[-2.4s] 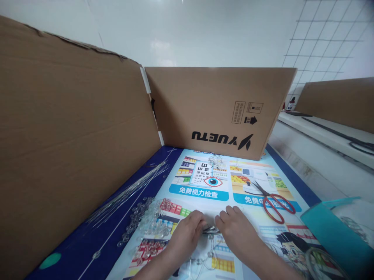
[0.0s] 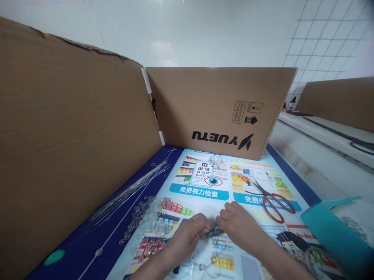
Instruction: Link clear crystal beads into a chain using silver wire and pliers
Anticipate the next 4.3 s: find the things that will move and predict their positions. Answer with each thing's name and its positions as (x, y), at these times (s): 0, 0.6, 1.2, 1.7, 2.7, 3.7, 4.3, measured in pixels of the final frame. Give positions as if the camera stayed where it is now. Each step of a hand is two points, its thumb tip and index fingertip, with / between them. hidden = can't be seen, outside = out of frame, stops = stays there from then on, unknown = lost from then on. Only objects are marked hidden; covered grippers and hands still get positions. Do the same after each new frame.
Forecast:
black needle-nose pliers: (216, 231) (215, 232) (215, 232) (215, 231) outside outside outside
crystal bead and wire chain: (207, 256) (207, 257) (207, 256) (206, 256) (206, 263) (204, 274) (207, 279)
left hand: (202, 229)/(205, 236) (201, 232)/(206, 238) (207, 229)/(207, 237) (206, 228)/(207, 235) (207, 233)/(211, 237) (211, 247)/(214, 253) (210, 255)/(217, 257)
right hand: (223, 223)/(223, 227) (224, 224)/(223, 229) (226, 225)/(224, 229) (225, 224)/(223, 228) outside/(208, 271) outside outside

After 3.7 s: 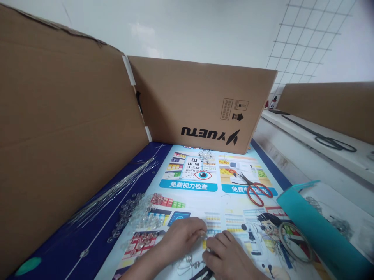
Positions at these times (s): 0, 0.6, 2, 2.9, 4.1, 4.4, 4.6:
black needle-nose pliers: (206, 272) (206, 274) (210, 276) (210, 276) (214, 272) (223, 238) (220, 236)
right hand: (207, 263)/(207, 259) (209, 258)/(209, 260) (210, 263)/(210, 259) (208, 263)/(209, 260) (216, 256)/(215, 258) (231, 237)/(229, 238) (229, 235)/(228, 236)

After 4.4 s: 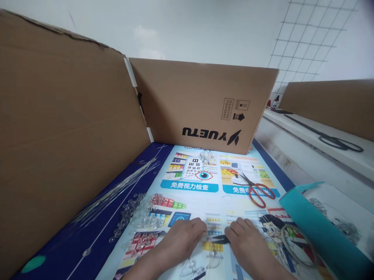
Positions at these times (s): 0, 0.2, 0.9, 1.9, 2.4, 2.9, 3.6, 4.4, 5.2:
black needle-nose pliers: (223, 240) (221, 237) (216, 234) (216, 234) (215, 235) (220, 229) (226, 207) (229, 208) (223, 212)
crystal bead and wire chain: (202, 257) (203, 257) (202, 254) (204, 255) (204, 256) (204, 248) (197, 240) (204, 244) (208, 248)
left hand: (200, 233)/(203, 236) (200, 235)/(202, 238) (199, 234)/(200, 238) (199, 235)/(200, 240) (199, 236)/(201, 240) (198, 227)/(201, 232) (190, 212)/(195, 214) (198, 222)/(205, 218) (198, 227)/(206, 229)
right hand: (232, 238)/(230, 239) (230, 237)/(228, 238) (226, 235)/(225, 235) (226, 235)/(225, 234) (226, 234)/(224, 234) (230, 227)/(229, 229) (235, 204)/(234, 206) (225, 220)/(224, 221) (214, 221)/(216, 225)

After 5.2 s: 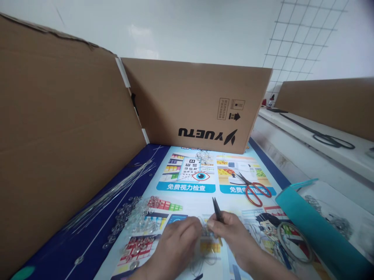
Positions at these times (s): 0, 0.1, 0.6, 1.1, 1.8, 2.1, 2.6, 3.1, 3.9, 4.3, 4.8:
black needle-nose pliers: (219, 213) (224, 209) (211, 222) (209, 220) (204, 225) (203, 231) (203, 253) (204, 255) (206, 256) (208, 251) (210, 251)
crystal bead and wire chain: (203, 250) (202, 248) (203, 249) (200, 247) (202, 251) (201, 252) (196, 246) (197, 248) (199, 252) stops
left hand: (194, 230)/(201, 232) (192, 224)/(197, 230) (197, 231)/(200, 235) (188, 222)/(191, 224) (188, 225)/(193, 228) (191, 224)/(193, 228) (192, 223)/(194, 226) (193, 223)/(194, 226) (193, 226)/(196, 228) (191, 235)/(198, 235) (193, 237)/(199, 236)
right hand: (210, 223)/(211, 226) (214, 218)/(216, 221) (208, 231)/(208, 233) (214, 221)/(210, 222) (210, 220)/(205, 223) (211, 221)/(208, 226) (210, 240)/(205, 238) (210, 242)/(208, 238) (210, 244)/(211, 243) (211, 241)/(213, 240) (212, 242)/(214, 242)

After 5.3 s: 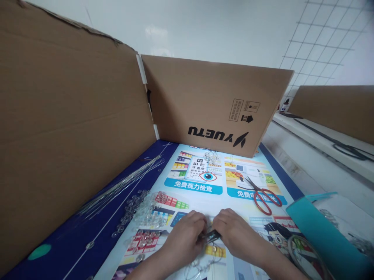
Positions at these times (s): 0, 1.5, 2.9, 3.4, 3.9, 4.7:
black needle-nose pliers: (212, 236) (207, 254) (222, 239) (217, 235) (217, 232) (216, 232)
left hand: (197, 239)/(205, 238) (196, 242)/(203, 238) (204, 231)/(203, 235) (210, 227)/(210, 234) stops
right hand: (221, 230)/(217, 234) (215, 245)/(212, 247) (231, 237)/(230, 241) (227, 233)/(226, 234) stops

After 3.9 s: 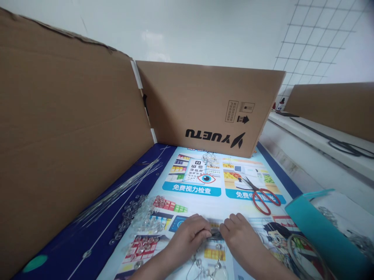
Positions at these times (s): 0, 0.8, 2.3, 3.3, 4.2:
right hand: (226, 233)/(225, 236) (224, 233)/(223, 235) (225, 241)/(224, 241) (225, 240)/(224, 243) (224, 238)/(224, 242)

